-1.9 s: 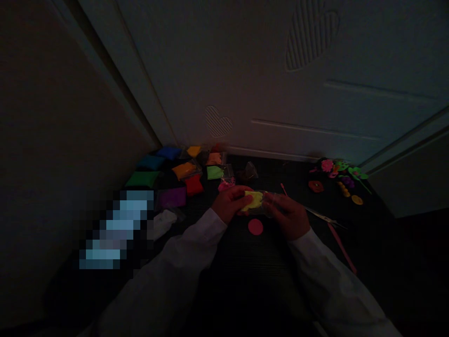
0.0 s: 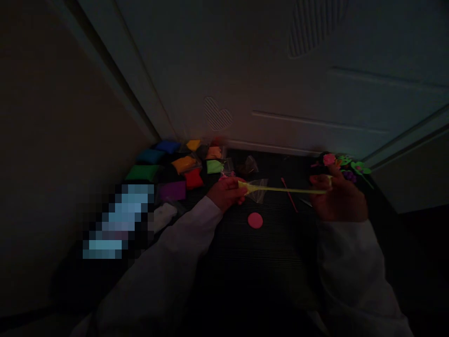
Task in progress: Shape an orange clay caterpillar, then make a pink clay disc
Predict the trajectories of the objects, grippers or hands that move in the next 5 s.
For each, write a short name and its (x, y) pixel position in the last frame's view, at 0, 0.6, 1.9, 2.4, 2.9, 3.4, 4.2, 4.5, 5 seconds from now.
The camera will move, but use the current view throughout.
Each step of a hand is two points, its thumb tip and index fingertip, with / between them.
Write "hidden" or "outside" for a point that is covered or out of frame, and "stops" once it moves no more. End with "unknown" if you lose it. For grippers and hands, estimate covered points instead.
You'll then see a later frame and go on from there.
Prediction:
clear bag of yellow clay: (253, 190) (256, 196) (256, 181) (257, 181) (265, 187) (264, 189) (261, 185) (263, 184) (264, 192)
long yellow clay piece: (298, 191) (268, 196) (287, 189) (301, 201) hidden hidden hidden hidden hidden
left hand: (249, 191)/(244, 184) (253, 196)/(249, 189) (249, 184)/(247, 178) (250, 184)/(249, 178) (257, 195)/(254, 187) (253, 188)/(250, 182) (257, 193)/(254, 193) (257, 192)/(253, 194) (258, 199)/(254, 199)
right hand: (328, 178)/(316, 168) (268, 201)/(269, 196) (291, 190)/(292, 178) (302, 179)/(300, 189) (275, 189)/(273, 192) (278, 190)/(275, 193) (279, 187)/(275, 183) (277, 190)/(276, 193) (283, 187)/(280, 185)

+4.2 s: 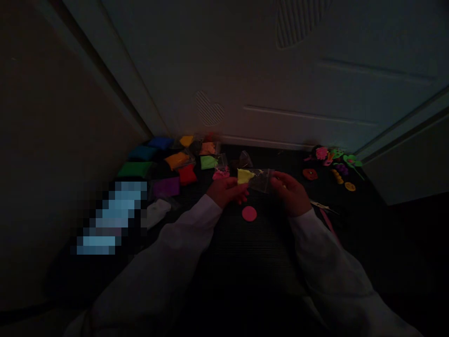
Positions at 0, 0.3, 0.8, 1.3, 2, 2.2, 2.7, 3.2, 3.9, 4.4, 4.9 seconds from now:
clear bag of yellow clay: (253, 179) (255, 178) (257, 185) (256, 185) (256, 182) (256, 181) (252, 175) (263, 172) stops
long yellow clay piece: hidden hidden hidden hidden hidden hidden hidden hidden (268, 187) (249, 189) (242, 190)
left hand: (250, 187)/(248, 187) (250, 186)/(246, 188) (251, 193)/(247, 193) (251, 194)/(246, 193) (249, 190)/(245, 190) (248, 188)/(243, 189) (245, 184)/(241, 185) (238, 174)/(240, 173) (248, 183)/(249, 184) (247, 187)/(250, 179) (245, 186)/(249, 179)
right hand: (271, 181)/(268, 177) (269, 183)/(268, 186) (275, 180)/(273, 179) (274, 180)/(271, 179) (267, 185)/(267, 188) (267, 185)/(265, 186) (263, 188)/(262, 189) (273, 177)/(269, 181) (267, 189)/(267, 178) (251, 199)/(248, 179) (253, 197)/(252, 180)

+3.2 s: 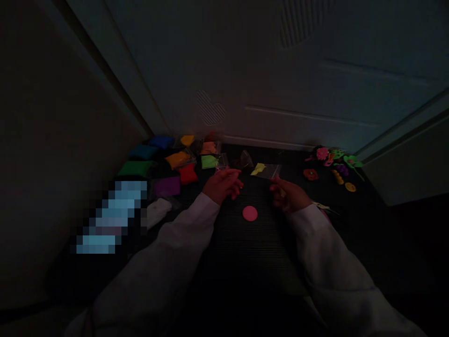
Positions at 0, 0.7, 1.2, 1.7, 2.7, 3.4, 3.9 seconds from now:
long yellow clay piece: hidden (270, 187) (250, 188) (243, 190) (234, 183) (223, 183) (219, 181)
left hand: (240, 173)/(241, 173) (249, 183)/(251, 183) (248, 186)/(251, 178) (246, 185)/(250, 178) (236, 170)/(239, 180) (226, 163)/(233, 173) (227, 169)/(228, 167)
right hand: (274, 177)/(270, 181) (269, 189)/(269, 178) (253, 198)/(249, 179) (254, 197)/(253, 180) (268, 188)/(265, 177) (270, 186)/(267, 175) (243, 191)/(239, 184)

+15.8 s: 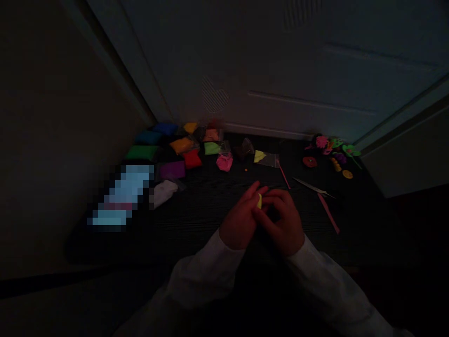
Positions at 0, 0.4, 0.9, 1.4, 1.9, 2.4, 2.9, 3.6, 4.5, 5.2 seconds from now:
long yellow clay piece: (259, 201) (260, 205) (261, 216) (269, 217) (269, 217) (268, 216) (267, 216) (268, 216) (256, 217) (227, 200)
pink plastic clay knife: (328, 213) (328, 213) (328, 213) (328, 213) (331, 212) (330, 217) (281, 224) (279, 225) (277, 222) (275, 226)
small yellow clay bit: hidden hidden hidden hidden hidden hidden hidden hidden (271, 213) (260, 222)
left hand: (256, 193)/(258, 182) (266, 214)/(266, 205) (265, 221)/(263, 215) (268, 224)/(269, 219) (267, 221)/(266, 218) (268, 221)/(266, 218) (268, 222)/(267, 219) (268, 221)/(266, 220) (257, 220)/(255, 216) (263, 227)/(263, 215)
right hand: (258, 210)/(259, 203) (269, 219)/(267, 207) (280, 212)/(274, 203) (327, 209)/(330, 204) (333, 218)/(330, 211) (326, 223)/(328, 220) (284, 234)/(281, 228) (279, 232)/(276, 226) (280, 232)/(277, 225) (277, 237)/(268, 225)

